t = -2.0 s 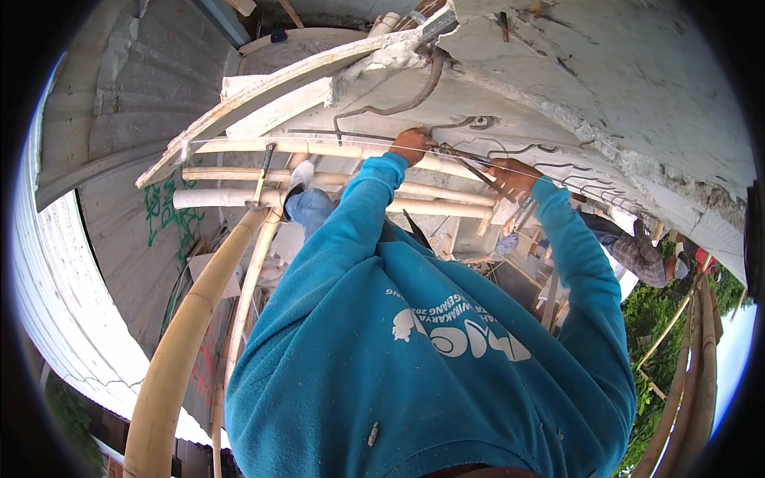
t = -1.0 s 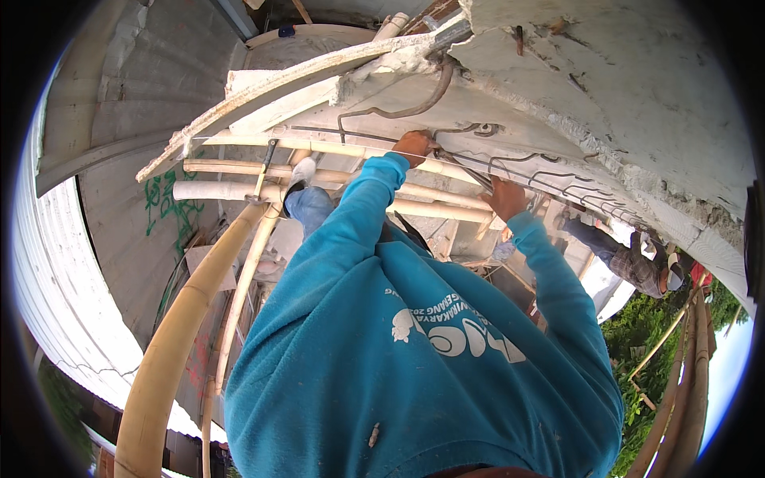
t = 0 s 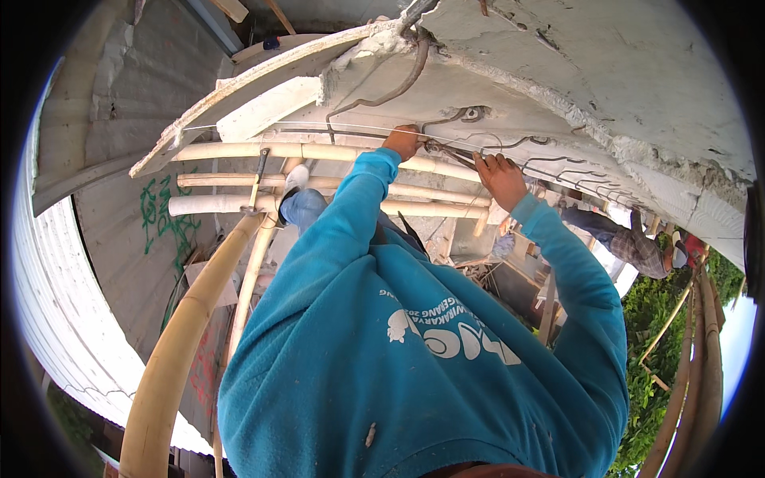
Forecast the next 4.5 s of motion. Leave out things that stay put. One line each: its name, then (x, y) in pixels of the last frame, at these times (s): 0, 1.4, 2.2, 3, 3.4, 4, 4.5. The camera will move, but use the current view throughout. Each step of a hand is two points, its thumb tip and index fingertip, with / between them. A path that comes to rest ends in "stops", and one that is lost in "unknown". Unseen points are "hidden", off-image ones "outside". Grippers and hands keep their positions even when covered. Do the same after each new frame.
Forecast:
steel pincers: (459, 157) (461, 162) (458, 151) (451, 157) (443, 167) (454, 160) (454, 158)
thin tie wire: (476, 139) hidden (463, 180) (438, 172) hidden hidden hidden
left hand: (420, 144)/(421, 140) (419, 143)/(421, 134) (467, 176)/(473, 177) (428, 146)/(436, 159) (426, 137)/(431, 144) (423, 136)/(420, 147) (424, 136)/(419, 146)
right hand: (489, 175)/(478, 154) (478, 177)/(485, 172) (472, 167)/(476, 146) (478, 182)/(469, 153) (455, 191)/(461, 163) (475, 178)/(483, 162) (473, 172)/(481, 178)

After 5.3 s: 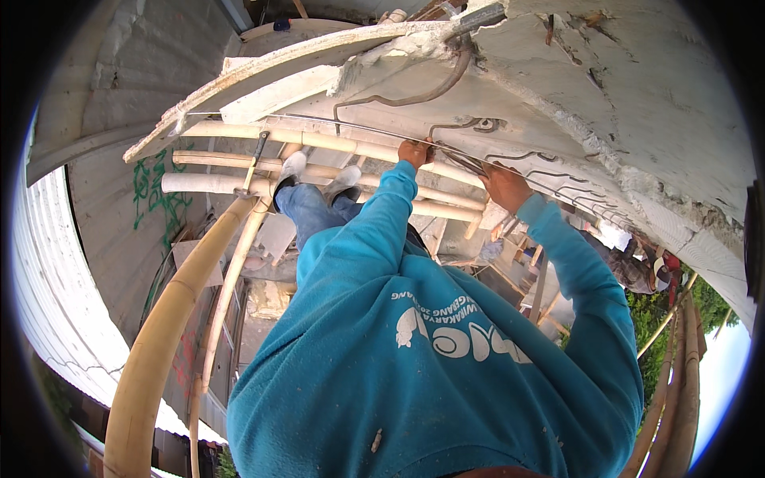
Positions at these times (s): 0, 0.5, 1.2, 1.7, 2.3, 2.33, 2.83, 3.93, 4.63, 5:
steel pincers: (463, 159) (467, 159) (461, 168) (463, 166) (463, 187) (465, 192) (467, 182) (474, 160) stops
left hand: (432, 137)/(427, 145) (431, 134)/(430, 146) (431, 136)/(426, 144) (430, 137)/(437, 153) (452, 149)/(455, 159) (453, 151)/(453, 162) (454, 148)/(456, 153) (452, 136)/(463, 146) stops
right hand: (485, 180)/(483, 166) (488, 176)/(484, 164) (478, 190)/(483, 188) (479, 183)/(482, 193) (473, 182)/(466, 198) (474, 182)/(465, 198) (481, 218)/(501, 186) (490, 177)/(493, 163) (494, 187)/(493, 163) (494, 167)/(498, 162)

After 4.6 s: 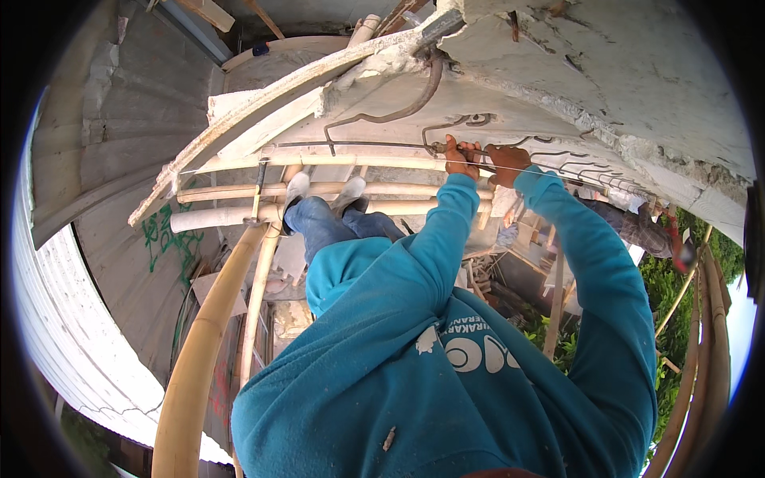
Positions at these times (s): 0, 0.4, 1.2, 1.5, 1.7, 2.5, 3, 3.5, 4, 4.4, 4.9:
steel pincers: (476, 157) (476, 152) (475, 159) (467, 163) (470, 173) (474, 203) (461, 201) (499, 228) (553, 289) (528, 245) (532, 236)
thin tie wire: hidden hidden hidden hidden hidden hidden hidden hidden (390, 168) (386, 162) (412, 166)
left hand: (443, 136)/(458, 143) (449, 132)/(459, 137) (453, 138)/(459, 145) (446, 143)/(453, 144) (461, 145)/(462, 152) (463, 207)/(459, 201) (458, 209)/(451, 199) (433, 219)/(431, 213) (400, 174)/(404, 170) (384, 169)/(389, 166) (411, 167)/(414, 165)
right hand: (495, 176)/(490, 152) (492, 156)/(495, 151) (488, 163)/(489, 181) (485, 175)/(487, 177) (486, 187)/(482, 197) (468, 221)/(464, 212) (456, 218)/(454, 215) (490, 236)/(484, 231) (545, 300)/(553, 291) (531, 252)/(524, 243) (534, 239)/(531, 236)

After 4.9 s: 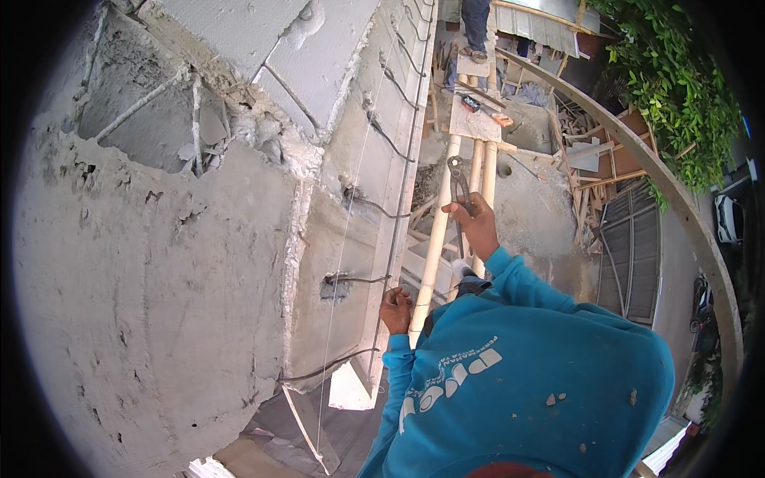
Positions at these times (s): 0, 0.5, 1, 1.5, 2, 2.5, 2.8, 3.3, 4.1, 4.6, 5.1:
steel pincers: (460, 191) (446, 137) outside (168, 63) (150, 89) (169, 108) (175, 112) (175, 112) (175, 112) hidden hidden
thin tie wire: (400, 293) (395, 267) (401, 270) (403, 274) (399, 275) (405, 270) (398, 256) (423, 224) (435, 243) (433, 230) (421, 195)
left hand: (400, 295)/(401, 290) (406, 261)/(403, 259) (412, 259)/(410, 259) (411, 268)/(406, 267) (403, 271)/(405, 269) (407, 272)/(403, 262) (407, 257)/(400, 247) (414, 224)/(413, 219) (424, 232)/(423, 229) (415, 220)/(420, 224) (419, 223)/(397, 227)
right hand: (454, 205)/(455, 201) (440, 145)/(438, 140) outside (134, 46)/(145, 35) (161, 84)/(151, 52) (203, 103)/(184, 63) (390, 210)/(387, 204) (444, 237)/(435, 233) (446, 245)/(443, 247) (444, 233)/(439, 230) (432, 204)/(427, 196)

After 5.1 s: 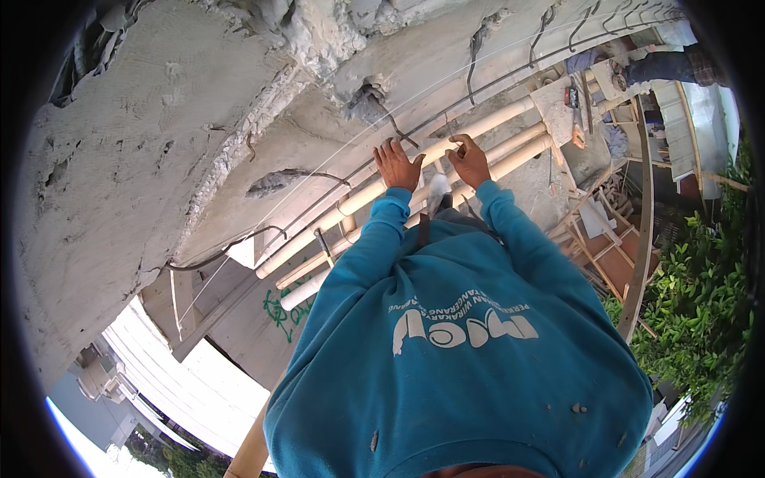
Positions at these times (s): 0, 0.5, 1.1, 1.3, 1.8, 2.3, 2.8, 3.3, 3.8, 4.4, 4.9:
thin tie wire: (449, 134) (426, 136) (425, 140) (423, 137) (423, 133) (426, 132) (420, 129) (420, 131) (427, 121) (407, 136) (405, 139)
left hand: (421, 155)/(398, 140) (419, 153)/(409, 151) (419, 149)/(407, 145) (419, 149)/(406, 141) (418, 148)/(403, 140) (407, 126)/(396, 130) (405, 143)/(399, 135) (405, 149)/(406, 140) (410, 144)/(408, 141) (408, 141)/(402, 136) (411, 146)/(410, 143)
right hand: (449, 152)/(453, 141) (428, 145)/(427, 126) (426, 148)/(429, 135) (423, 144)/(428, 136) (415, 147)/(424, 154) (413, 147)/(417, 152) (408, 144)/(410, 147) (408, 140)/(417, 144) (437, 132)/(438, 128) (416, 137)/(416, 132) (410, 137)/(412, 133)

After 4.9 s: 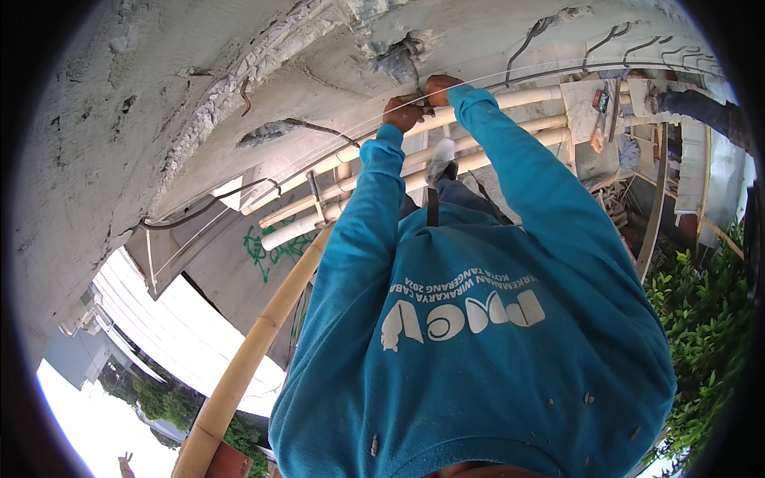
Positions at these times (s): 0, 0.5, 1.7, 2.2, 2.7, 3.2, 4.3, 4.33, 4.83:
thin tie wire: (424, 100) (422, 102) (420, 103) (422, 106) (421, 107) (461, 133) (462, 141) (463, 140) (420, 115)
left hand: (430, 110)/(429, 106) (423, 109)/(422, 108) (420, 107)/(417, 110) (422, 107)/(412, 109) (418, 106)/(407, 105) (408, 105)/(407, 103) (405, 112)/(407, 112) (407, 112)/(408, 111) (414, 106)/(411, 105)
right hand: (431, 99)/(433, 95) (426, 97)/(424, 92) (421, 110)/(430, 97) (422, 114)/(430, 103) (423, 113)/(429, 103) (420, 114)/(425, 103) (419, 118)/(424, 109) (420, 116)/(425, 107) (423, 121)/(421, 110)

